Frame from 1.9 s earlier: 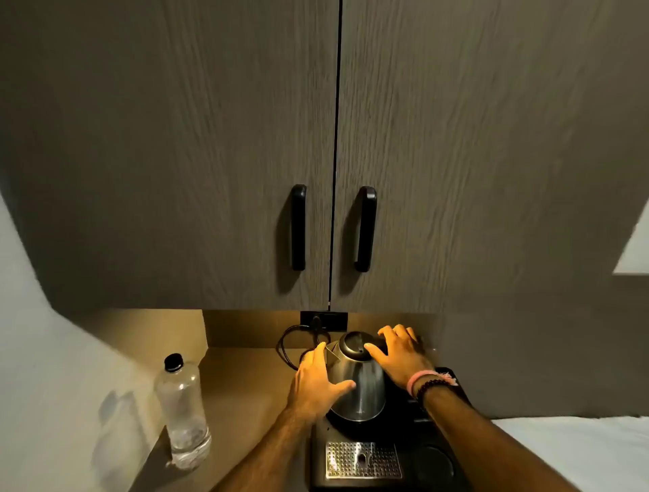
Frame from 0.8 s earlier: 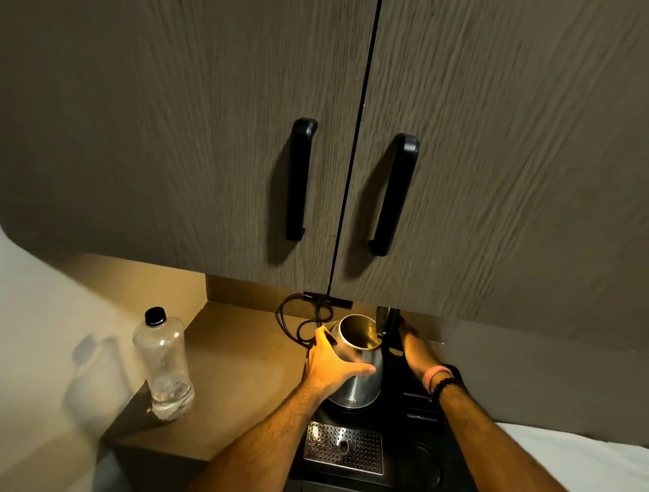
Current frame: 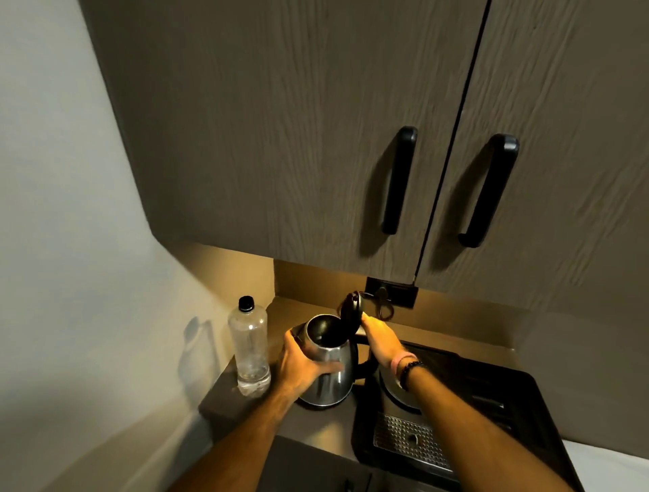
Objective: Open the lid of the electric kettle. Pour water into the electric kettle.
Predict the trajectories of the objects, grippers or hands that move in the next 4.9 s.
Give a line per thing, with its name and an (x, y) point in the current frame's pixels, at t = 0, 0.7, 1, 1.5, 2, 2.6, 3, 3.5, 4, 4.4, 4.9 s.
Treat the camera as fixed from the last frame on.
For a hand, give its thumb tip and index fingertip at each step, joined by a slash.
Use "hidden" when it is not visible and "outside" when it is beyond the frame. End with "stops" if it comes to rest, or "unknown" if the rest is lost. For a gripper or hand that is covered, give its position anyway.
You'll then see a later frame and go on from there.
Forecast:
stainless steel electric kettle: (327, 364) (314, 373) stops
clear plastic water bottle: (250, 348) (250, 348) (250, 348) (251, 347) (250, 347) (249, 340) (260, 351) (261, 351) (245, 353) (245, 354) (246, 362)
black bottle cap: (245, 302) (245, 302) (245, 302) (246, 295) (274, 400) stops
left hand: (346, 368)/(301, 331) (285, 344)/(278, 351) (253, 302)/(237, 286) (262, 295)/(238, 292) (283, 402)/(274, 399) (276, 359)/(230, 345) (285, 350)/(257, 308) (274, 375)/(273, 322) (275, 372)/(275, 324) (276, 370)/(275, 323) (276, 377)/(273, 325)
right hand: (356, 320)/(350, 320) (342, 324)/(363, 299) (339, 329)/(360, 304) stops

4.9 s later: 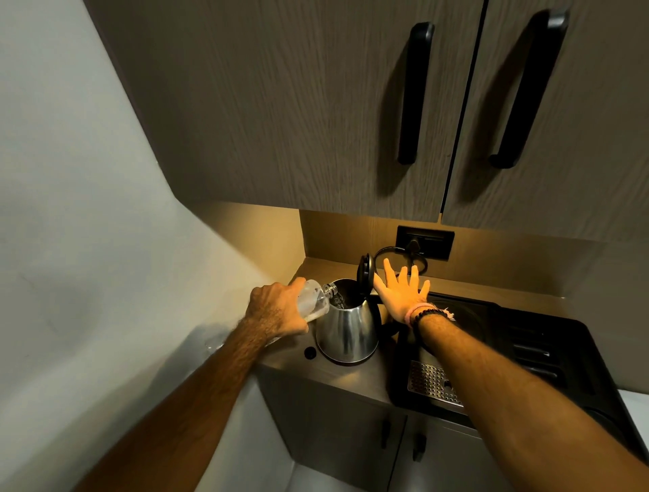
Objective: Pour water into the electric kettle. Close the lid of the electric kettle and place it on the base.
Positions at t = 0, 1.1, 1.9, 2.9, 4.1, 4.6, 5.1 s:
stainless steel electric kettle: (347, 325) (347, 325) (347, 325) (347, 325) (349, 326) (352, 326) (386, 297)
clear plastic water bottle: (279, 315) (281, 300) stops
black bottle cap: (310, 353) (310, 353) (310, 354) (272, 255) stops
left hand: (308, 328)/(301, 281) (304, 318)/(269, 312) (311, 354)/(309, 351) (280, 255)/(271, 252) (354, 308)/(332, 276) (357, 310)/(328, 275) (403, 297)/(356, 246)
right hand: (367, 277)/(387, 262) (368, 277)/(387, 262) (365, 280)/(386, 262) (365, 275)/(386, 261) (358, 289)/(374, 274) (372, 305)/(373, 296) (415, 280)/(416, 266)

